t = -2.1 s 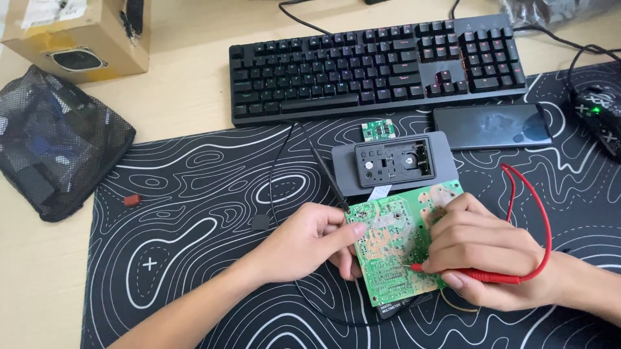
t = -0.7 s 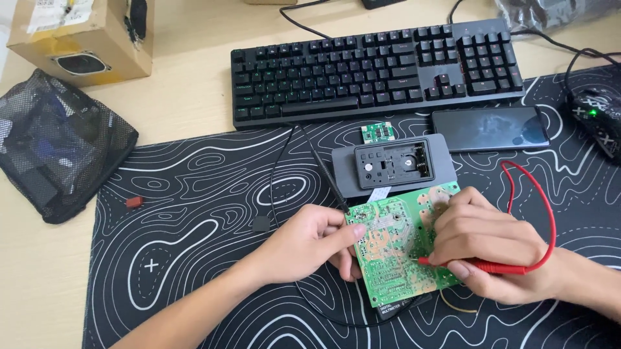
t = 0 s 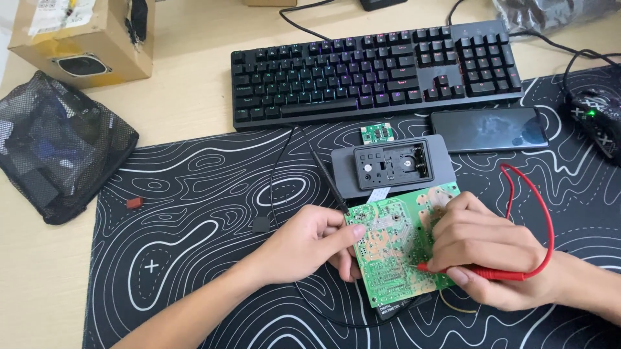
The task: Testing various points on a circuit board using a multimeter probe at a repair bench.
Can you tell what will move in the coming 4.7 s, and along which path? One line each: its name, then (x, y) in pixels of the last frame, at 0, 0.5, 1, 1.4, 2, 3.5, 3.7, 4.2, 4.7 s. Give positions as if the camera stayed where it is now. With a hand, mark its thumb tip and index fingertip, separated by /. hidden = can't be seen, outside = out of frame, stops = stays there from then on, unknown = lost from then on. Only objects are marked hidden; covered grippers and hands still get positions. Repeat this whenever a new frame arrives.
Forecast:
red multimeter probe: (473, 272) (475, 270) (486, 263) (480, 265) (457, 268) (482, 264) (485, 261) (489, 262) (470, 268)
right hand: (450, 271)/(432, 272) (453, 268)/(436, 269) (463, 257)/(447, 264) (457, 260)/(438, 264) (434, 273)/(418, 261) (447, 258)/(444, 264) (451, 254)/(448, 261) (453, 257)/(448, 262) (436, 273)/(426, 266)

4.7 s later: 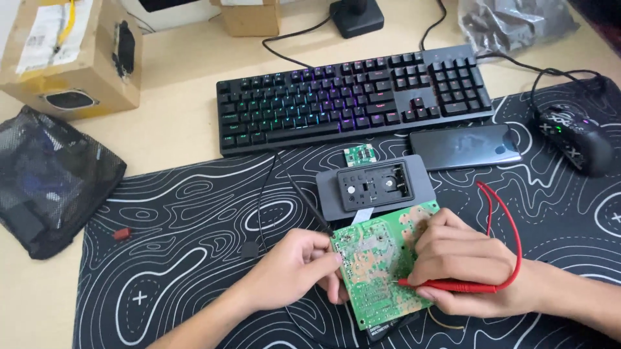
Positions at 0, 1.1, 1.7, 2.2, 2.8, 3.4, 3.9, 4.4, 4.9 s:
red multimeter probe: (448, 286) (447, 276) (462, 271) (464, 274) (459, 284) (448, 291) (450, 288) (457, 282) (464, 275)
right hand: (417, 292)/(408, 286) (427, 276)/(413, 273) (440, 269)/(431, 276) (442, 271)/(432, 278) (436, 280)/(428, 286) (424, 294)/(414, 294) (428, 288)/(417, 290) (434, 280)/(426, 285) (440, 270)/(434, 281)

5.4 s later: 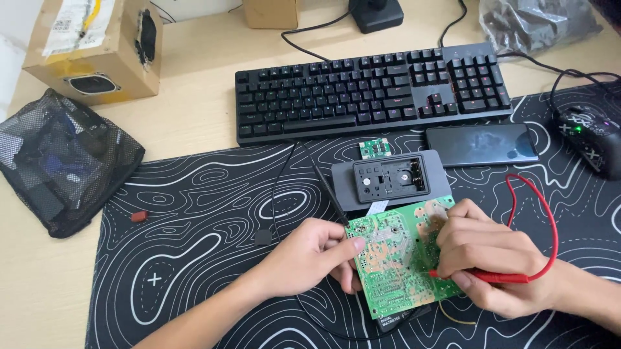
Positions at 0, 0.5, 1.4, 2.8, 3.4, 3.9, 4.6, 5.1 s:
red multimeter probe: (478, 276) (468, 286) (459, 283) (464, 281) (464, 278) (460, 276) (466, 277) (468, 275)
right hand: (455, 270)/(446, 281) (444, 284)/(435, 290) (434, 283)/(422, 283) (442, 283)/(422, 278) (441, 279)/(423, 272) (438, 280)/(416, 270) (443, 277)/(424, 273) (445, 274)/(426, 271)

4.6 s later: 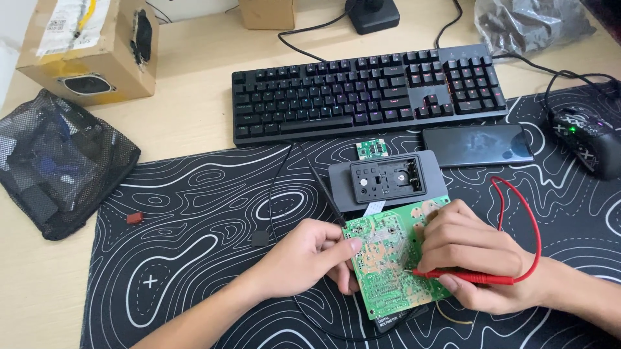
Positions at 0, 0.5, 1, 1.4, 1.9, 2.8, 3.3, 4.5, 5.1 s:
red multimeter probe: (463, 277) (465, 275) (468, 276) (470, 275) (469, 276) (455, 282) (457, 286) (455, 287) (461, 286)
right hand: (440, 277)/(421, 273) (442, 275)/(423, 271) (444, 274)/(427, 273) (448, 273)/(429, 273) (446, 273)/(428, 275) (434, 284)/(411, 275) (433, 287)/(411, 280) (432, 289)/(409, 281) (439, 285)/(418, 281)

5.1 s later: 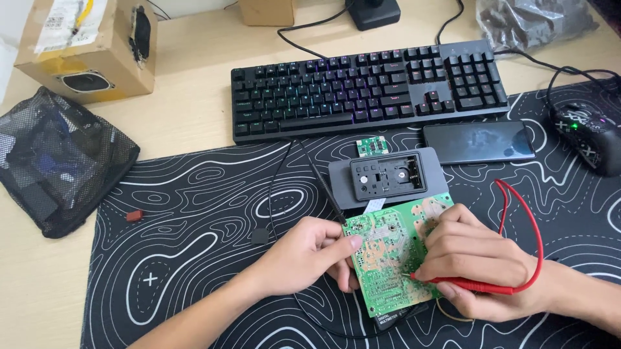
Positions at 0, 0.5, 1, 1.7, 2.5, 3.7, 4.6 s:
red multimeter probe: (462, 284) (464, 284) (466, 276) (469, 275) (469, 274) (448, 267) (451, 256)
right hand: (439, 283)/(418, 279) (439, 282)/(419, 278) (441, 274)/(422, 272) (446, 270)/(425, 270) (446, 272)/(428, 272) (429, 273)/(403, 261) (431, 260)/(407, 251)

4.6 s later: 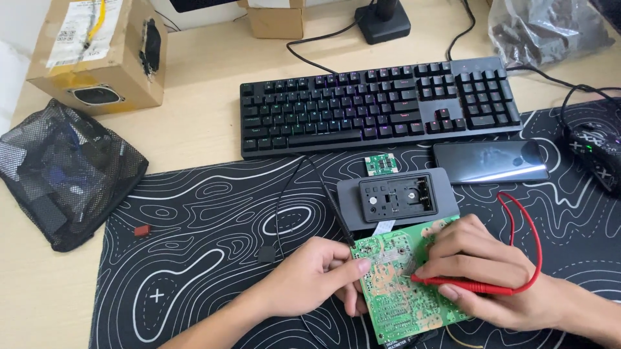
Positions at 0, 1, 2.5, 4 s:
red multimeter probe: (462, 285) (474, 306) (444, 307) (470, 305)
right hand: (441, 288)/(416, 277) (449, 308)/(427, 302) (432, 314)/(408, 295) (464, 306)/(437, 305)

